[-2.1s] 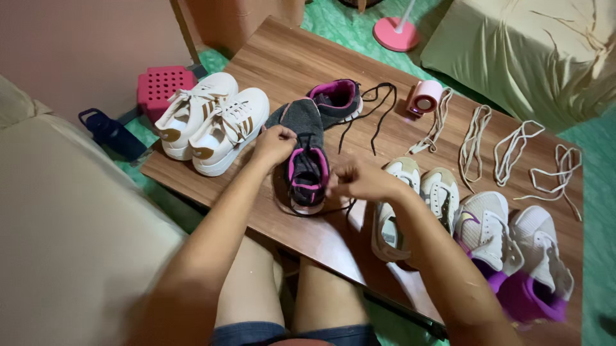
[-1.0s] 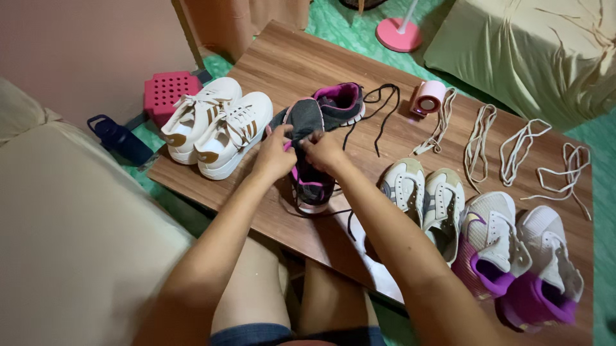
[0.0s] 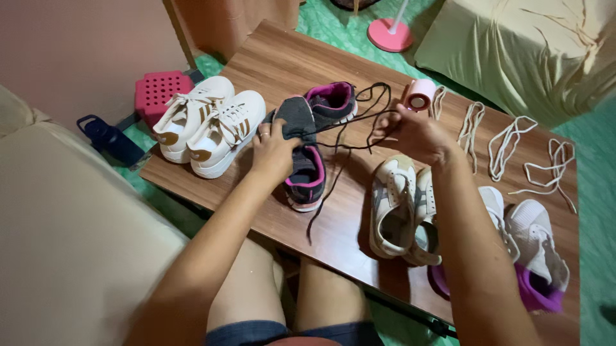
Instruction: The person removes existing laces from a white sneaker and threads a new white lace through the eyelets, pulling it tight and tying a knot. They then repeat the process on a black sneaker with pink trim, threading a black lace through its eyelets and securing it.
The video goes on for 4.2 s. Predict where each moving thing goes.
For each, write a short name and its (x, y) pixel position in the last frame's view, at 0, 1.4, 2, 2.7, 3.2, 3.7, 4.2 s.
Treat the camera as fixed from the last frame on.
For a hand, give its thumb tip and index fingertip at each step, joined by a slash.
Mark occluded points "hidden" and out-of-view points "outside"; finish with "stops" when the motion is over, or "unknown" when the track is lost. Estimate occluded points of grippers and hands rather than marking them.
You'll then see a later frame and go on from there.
black shoelace: (342, 147) (346, 144) (343, 145) (308, 137) (308, 135) (306, 138) (296, 140)
left hand: (289, 158)/(301, 146) (333, 100)/(337, 112) (295, 87)/(298, 93) (305, 145)/(303, 138) (307, 143)/(304, 140) (303, 148)/(298, 148) (226, 117)/(235, 114)
right hand: (399, 105)/(399, 117) (362, 109)/(352, 113) (355, 144)/(351, 146) (321, 133)/(320, 127) (314, 131)/(316, 128) (313, 138)/(313, 132) (315, 139)/(318, 134)

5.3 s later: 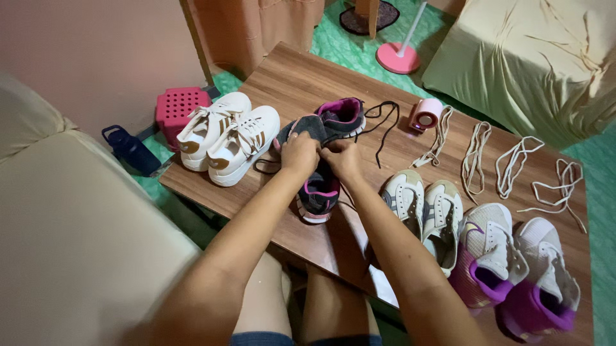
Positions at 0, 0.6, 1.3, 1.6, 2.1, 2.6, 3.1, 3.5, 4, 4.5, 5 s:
black sneaker with pink trim: (316, 171) (313, 166) (312, 167) (314, 168) (314, 169) (312, 172) (312, 172) (313, 163) (323, 133) stops
black sneaker with pink trim: (334, 120) (334, 120) (334, 120) (334, 120) (334, 120) (334, 120) (334, 120) (334, 120) (334, 120) (350, 115) (345, 138)
black shoelace: (313, 152) (309, 152) (312, 155) (312, 158) (311, 160) (311, 138) (318, 141) (307, 146) (322, 114) (320, 122) (315, 143)
left hand: (315, 154)/(317, 152) (297, 164)/(293, 163) (300, 196)/(298, 195) (296, 200)/(294, 200) (298, 194)/(297, 194) (302, 150)/(302, 155) (283, 160)/(289, 169) (285, 138)/(294, 142) (296, 123)/(301, 124) (295, 132)/(301, 134) (298, 136)/(302, 134)
right hand: (323, 151)/(326, 150) (328, 149)/(332, 144) (328, 159)/(327, 148) (330, 160)/(327, 151) (332, 161)/(327, 156) (318, 132)/(317, 132) (354, 119)/(346, 116) (335, 165)/(331, 160) (349, 128)/(355, 116) (352, 123)/(359, 113) (351, 145)/(356, 128)

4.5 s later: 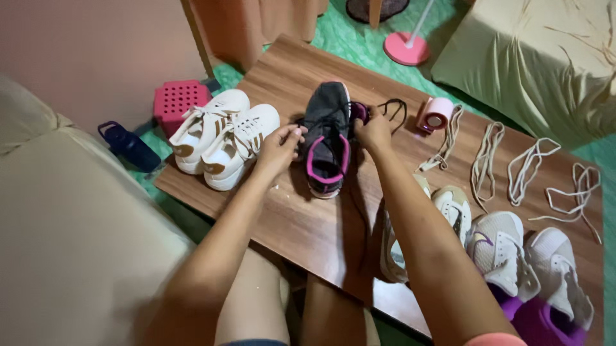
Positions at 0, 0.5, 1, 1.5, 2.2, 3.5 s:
black sneaker with pink trim: (327, 139) (327, 139) (319, 163) (319, 164) (318, 164) (315, 160)
black sneaker with pink trim: (357, 117) (351, 142) stops
black shoelace: (325, 123) (320, 145) (315, 145) (317, 148) (314, 151) (312, 151)
left hand: (299, 134)/(306, 135) (302, 139)/(306, 135) (303, 145)/(299, 130) (308, 153)/(305, 139) (308, 158)/(307, 146) (300, 164)/(300, 153)
right hand: (359, 123)/(366, 112) (358, 146)/(363, 128) (323, 171)/(316, 168) (318, 162)/(319, 170) (320, 167)/(313, 165) (310, 171)/(318, 169)

